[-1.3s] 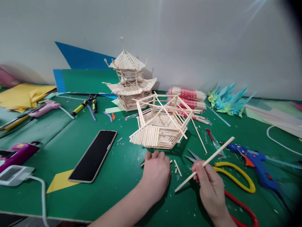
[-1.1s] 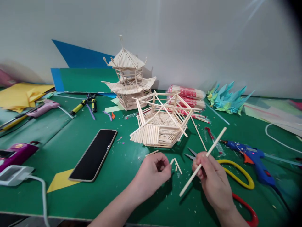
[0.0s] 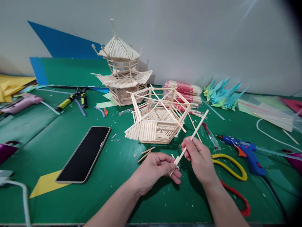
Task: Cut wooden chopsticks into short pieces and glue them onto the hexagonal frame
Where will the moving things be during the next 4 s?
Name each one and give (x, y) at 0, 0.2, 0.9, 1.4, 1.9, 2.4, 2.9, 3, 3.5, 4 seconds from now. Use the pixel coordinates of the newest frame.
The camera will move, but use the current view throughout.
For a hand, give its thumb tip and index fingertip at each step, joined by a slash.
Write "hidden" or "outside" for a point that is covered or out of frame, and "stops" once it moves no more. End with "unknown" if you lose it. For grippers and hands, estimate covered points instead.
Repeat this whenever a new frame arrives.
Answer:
long wooden chopstick: (190, 140) (190, 141) (184, 137) (185, 136) (185, 136) (187, 138) (192, 135) (192, 134) (183, 137) (190, 147)
short wooden chopstick piece: (175, 165) (174, 165) (171, 165) (171, 164) (171, 164) (172, 165) (175, 160) (174, 160) (170, 163) (167, 174)
left hand: (179, 166)/(177, 168) (180, 165)/(176, 168) (177, 160)/(175, 164) (179, 160)/(180, 164) (177, 160)/(179, 164) (178, 160)/(180, 168) (181, 158)/(183, 172) (180, 159)/(184, 171) (177, 161)/(179, 169) (174, 172)/(174, 190)
right hand: (187, 140)/(182, 148) (187, 140)/(182, 147) (173, 153)/(174, 158) (174, 154)/(175, 159) (174, 154)/(175, 159) (175, 153)/(176, 160) (177, 152)/(178, 159) (179, 152)/(179, 161) (207, 153)/(207, 159) (225, 175)/(218, 166)

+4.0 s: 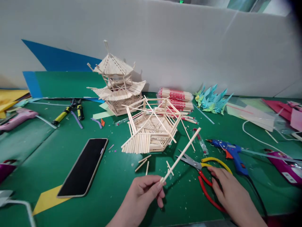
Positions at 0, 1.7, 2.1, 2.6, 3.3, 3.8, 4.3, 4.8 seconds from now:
long wooden chopstick: (180, 157) (202, 156) (204, 156) (207, 159) (208, 161) (199, 159) (195, 161) (190, 163)
scissors with red and yellow handles: (204, 173) (189, 197) (188, 195) (191, 199) (192, 202) (191, 200) (192, 200) (192, 203)
left hand: (166, 181)/(166, 197) (162, 177)/(169, 173) (162, 179)/(172, 175) (164, 184)/(173, 175) (166, 190)/(175, 180) (166, 183)/(173, 193) (172, 185)/(175, 201) (171, 187)/(174, 200)
right hand: (214, 178)/(208, 170) (187, 218)/(184, 189) (183, 218)/(185, 184) (191, 180)/(183, 194) (188, 186)/(186, 201) (188, 189)/(187, 201) (186, 220)/(187, 199) (183, 211)/(185, 204)

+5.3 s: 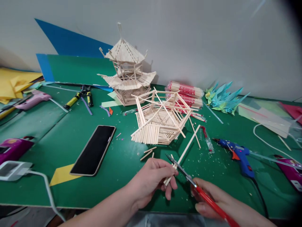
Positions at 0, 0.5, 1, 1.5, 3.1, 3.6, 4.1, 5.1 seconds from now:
long wooden chopstick: (183, 154) (188, 148) (195, 152) (185, 141) hidden hidden (196, 186) hidden
scissors with red and yellow handles: (195, 186) (196, 184) (196, 188) (195, 185) (209, 169) stops
short wooden chopstick piece: (169, 176) (174, 167) (169, 165) (165, 162) hidden hidden hidden hidden
left hand: (178, 170)/(180, 178) (179, 166)/(180, 178) (178, 174)/(180, 183) (170, 164)/(171, 175) unknown
right hand: (196, 208)/(191, 198) (196, 206)/(188, 190) (198, 214)/(186, 189) (197, 201)/(191, 181) unknown

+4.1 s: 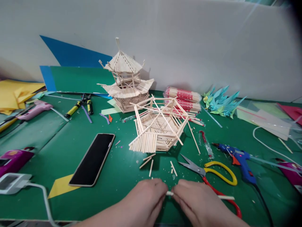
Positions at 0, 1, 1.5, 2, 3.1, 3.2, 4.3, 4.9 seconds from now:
long wooden chopstick: (196, 195) hidden hidden hidden (191, 174) (191, 173) (187, 177) (190, 168)
short wooden chopstick piece: hidden hidden hidden (162, 194) (163, 166) (162, 165) (163, 166) (165, 166)
short wooden chopstick piece: hidden hidden hidden (166, 197) (172, 168) stops

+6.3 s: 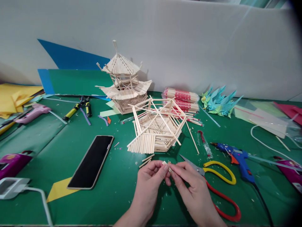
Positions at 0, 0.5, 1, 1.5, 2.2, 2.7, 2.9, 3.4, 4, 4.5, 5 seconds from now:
long wooden chopstick: (173, 173) (174, 173) (175, 174) (175, 174) (176, 174) (174, 176) (174, 179) (189, 187) (179, 162) (184, 162) (186, 166)
short wooden chopstick piece: (165, 164) (166, 164) (165, 165) (166, 165) (166, 166) (164, 168) (162, 172) (167, 176) (174, 182) (175, 179) (178, 182)
left hand: (169, 165)/(169, 169) (171, 165)/(171, 171) (171, 166)/(173, 174) (172, 166)/(173, 176) (172, 167)/(173, 176) (171, 168)/(171, 176) (168, 173)/(168, 177) (164, 196)/(165, 198) (177, 181)/(181, 190) (181, 179)/(184, 192) (182, 183)/(184, 191)
right hand: (174, 174)/(166, 167) (172, 174)/(166, 173) (173, 173)/(169, 164) (174, 173)/(170, 168) (174, 173)/(170, 170) (171, 177)/(167, 180) (171, 179)/(170, 189) (177, 193)/(177, 198) (194, 172)/(189, 168) (175, 175)/(175, 184) (200, 176)/(195, 169)

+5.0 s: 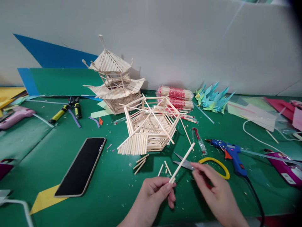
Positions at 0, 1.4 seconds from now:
long wooden chopstick: (180, 165) (168, 156)
scissors with red and yellow handles: (202, 172) (197, 197)
short wooden chopstick piece: (172, 182) (161, 177)
left hand: (176, 184)/(178, 191) (164, 177)/(167, 190)
right hand: (194, 175)/(190, 168) (201, 222)/(192, 188)

